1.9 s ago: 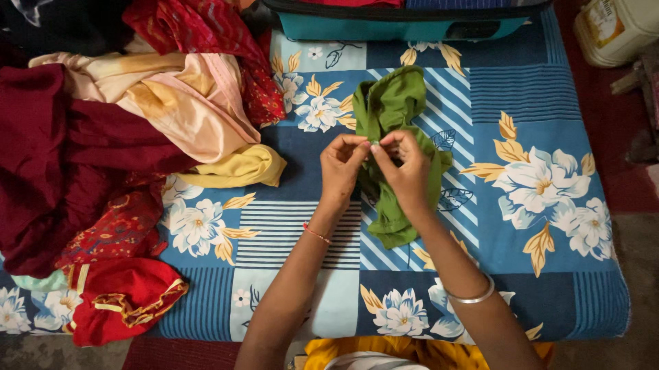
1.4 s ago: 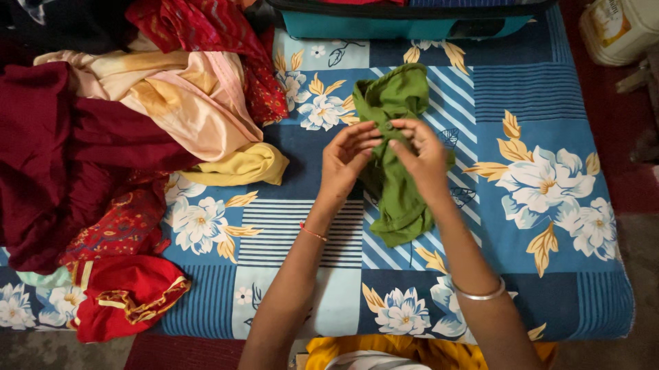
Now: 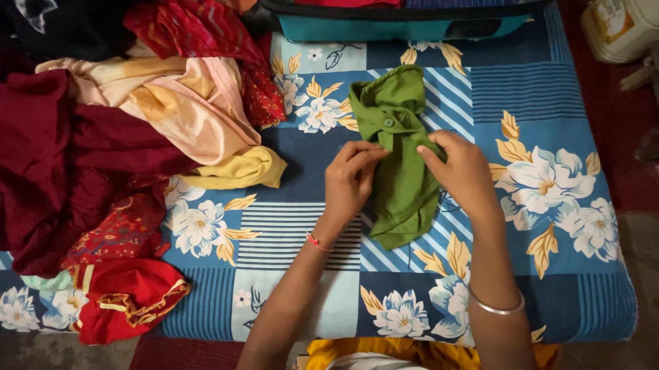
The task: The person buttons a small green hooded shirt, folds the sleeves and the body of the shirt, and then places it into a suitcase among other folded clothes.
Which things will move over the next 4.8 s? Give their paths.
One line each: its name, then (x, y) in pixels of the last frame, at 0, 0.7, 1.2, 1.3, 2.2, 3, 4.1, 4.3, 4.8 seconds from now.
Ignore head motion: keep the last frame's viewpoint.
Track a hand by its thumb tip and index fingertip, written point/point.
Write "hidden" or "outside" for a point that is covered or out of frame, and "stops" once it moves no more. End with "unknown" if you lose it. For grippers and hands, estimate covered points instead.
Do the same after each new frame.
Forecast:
left hand: (374, 159)/(382, 150) (379, 165)/(380, 161) (380, 166)/(385, 160) (381, 168)/(386, 160) (378, 172)/(384, 167) (377, 161)/(370, 156) (371, 157)/(368, 149) stops
right hand: (420, 151)/(429, 142) (396, 160)/(397, 152) (400, 155)/(393, 149) (399, 155)/(390, 149) (395, 159)/(395, 153) (389, 164)/(392, 154) (389, 157)/(390, 150) (387, 158)/(388, 149) (390, 154)/(398, 146)

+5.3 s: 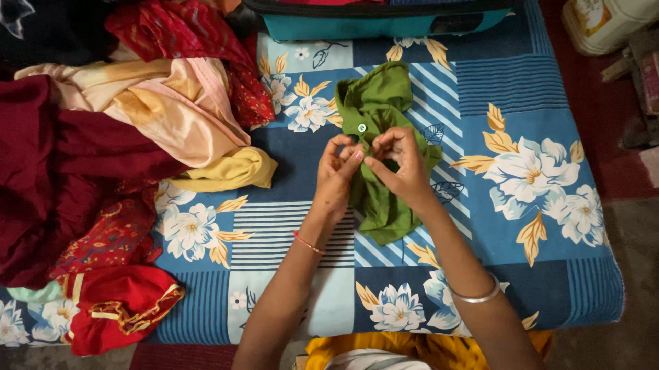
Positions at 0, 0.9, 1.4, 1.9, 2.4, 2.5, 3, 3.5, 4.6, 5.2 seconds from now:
small green hooded shirt: (383, 154) (398, 151) (405, 155) (464, 105) (434, 188) (431, 192) (427, 184) (444, 187) (414, 176) (414, 195)
left hand: (361, 153)/(352, 140) (373, 175)/(369, 169) (385, 196)/(386, 181) (350, 109)/(351, 94) (356, 265)/(377, 259) (352, 272)/(372, 263) (413, 138)/(390, 105) (394, 138)/(407, 109) (367, 256)/(387, 234) (400, 178)/(409, 167)
right hand: (369, 161)/(384, 139) (428, 141)/(440, 122) (452, 133)/(464, 119) (566, 52)/(590, 38) (456, 272)/(441, 252) (469, 264)/(457, 248) (465, 161)/(483, 131) (535, 165)/(554, 137) (478, 252)/(465, 238) (406, 187)/(423, 172)

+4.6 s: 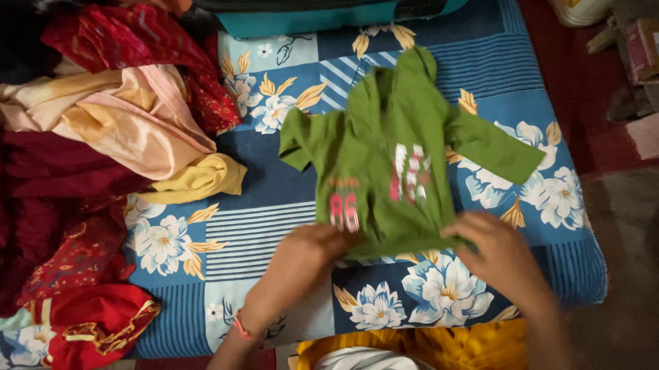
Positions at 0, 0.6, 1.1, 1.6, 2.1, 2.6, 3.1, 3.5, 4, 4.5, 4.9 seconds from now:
small green hooded shirt: (391, 170) (393, 188) (395, 195) (392, 196) (395, 195) (392, 197) (397, 197) (393, 197) stops
left hand: (340, 261)/(359, 237) (376, 172)/(385, 161) (389, 176)/(388, 158) (391, 169)/(391, 164) (393, 173)/(392, 168) (386, 173)/(388, 165) (387, 184)/(380, 171) (386, 179)/(382, 170) (380, 170)/(377, 162) stops
right hand: (458, 247)/(445, 233) (383, 182)/(400, 165) (401, 170)/(402, 166) (392, 175)/(403, 171) (406, 174)/(407, 171) (415, 171)/(418, 163) (415, 210)/(419, 194) (397, 169)/(409, 142) (407, 161)/(408, 160) (395, 167)/(398, 164) (400, 168)/(395, 164)

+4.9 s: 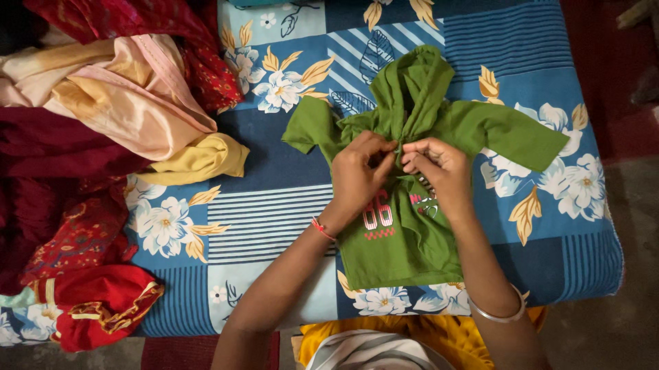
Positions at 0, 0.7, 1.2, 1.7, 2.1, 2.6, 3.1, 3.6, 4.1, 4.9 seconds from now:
left hand: (393, 153)/(392, 143) (396, 150)/(401, 143) (398, 151)/(401, 145) (399, 152)/(402, 146) (399, 149)/(400, 147) (387, 142)/(387, 130) (403, 180)/(405, 173) (411, 207)/(420, 188) (404, 204)/(415, 186) (402, 209)/(410, 196)
right hand: (412, 153)/(407, 148) (407, 154)/(409, 143) (405, 154)/(410, 146) (415, 150)/(426, 140) (413, 145)/(420, 140) (416, 145)/(426, 140) (436, 172)/(438, 160) (417, 194)/(427, 197) (406, 210)/(424, 205) (410, 210)/(424, 204)

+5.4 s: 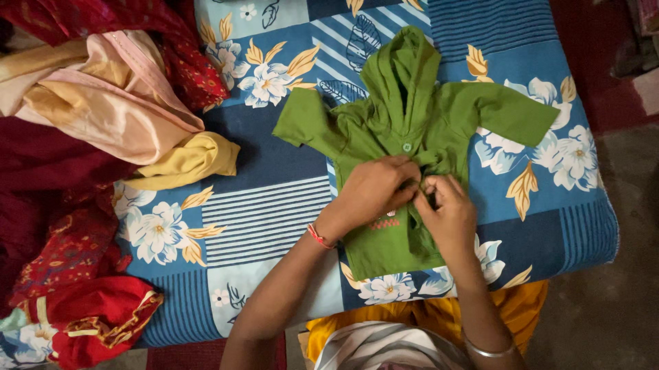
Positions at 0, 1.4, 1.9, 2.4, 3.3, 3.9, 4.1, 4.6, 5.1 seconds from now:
left hand: (415, 191)/(410, 181) (411, 194)/(412, 186) (412, 193)/(420, 186) (419, 184)/(421, 179) (385, 187)/(373, 164) (387, 186)/(391, 170) (412, 186)/(419, 176) (411, 188)/(420, 182) (415, 184)/(424, 179)
right hand: (418, 193)/(427, 185) (422, 191)/(428, 190) (433, 191)/(434, 196) (431, 190)/(432, 193) (433, 238)/(435, 224) (428, 192)/(430, 186) (439, 186)/(436, 179) (436, 187)/(441, 181) (439, 190)/(443, 180)

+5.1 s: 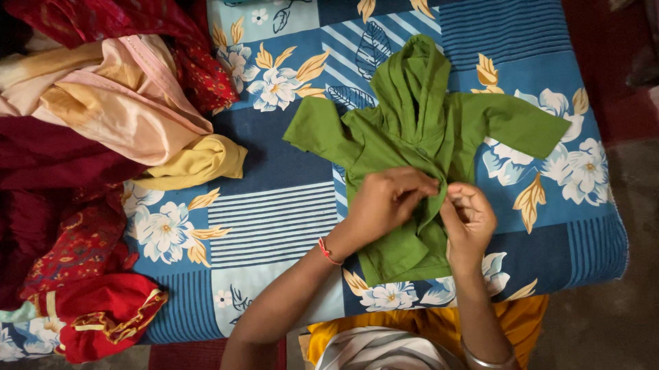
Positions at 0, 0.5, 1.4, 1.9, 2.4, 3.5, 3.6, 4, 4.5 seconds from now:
left hand: (422, 193)/(432, 189) (430, 191)/(437, 184) (426, 191)/(436, 168) (408, 203)/(401, 200) (415, 270)/(412, 245) (395, 242)/(397, 231) (399, 245)/(402, 231) (412, 255)/(411, 238) (407, 246)/(400, 231)
right hand: (446, 198)/(450, 189) (435, 195)/(448, 185) (441, 192)/(446, 184) (426, 216)/(436, 208) (457, 224)/(451, 221) (429, 240)/(430, 232) (426, 242)/(425, 234) (427, 253)/(422, 241) (430, 254)/(428, 244)

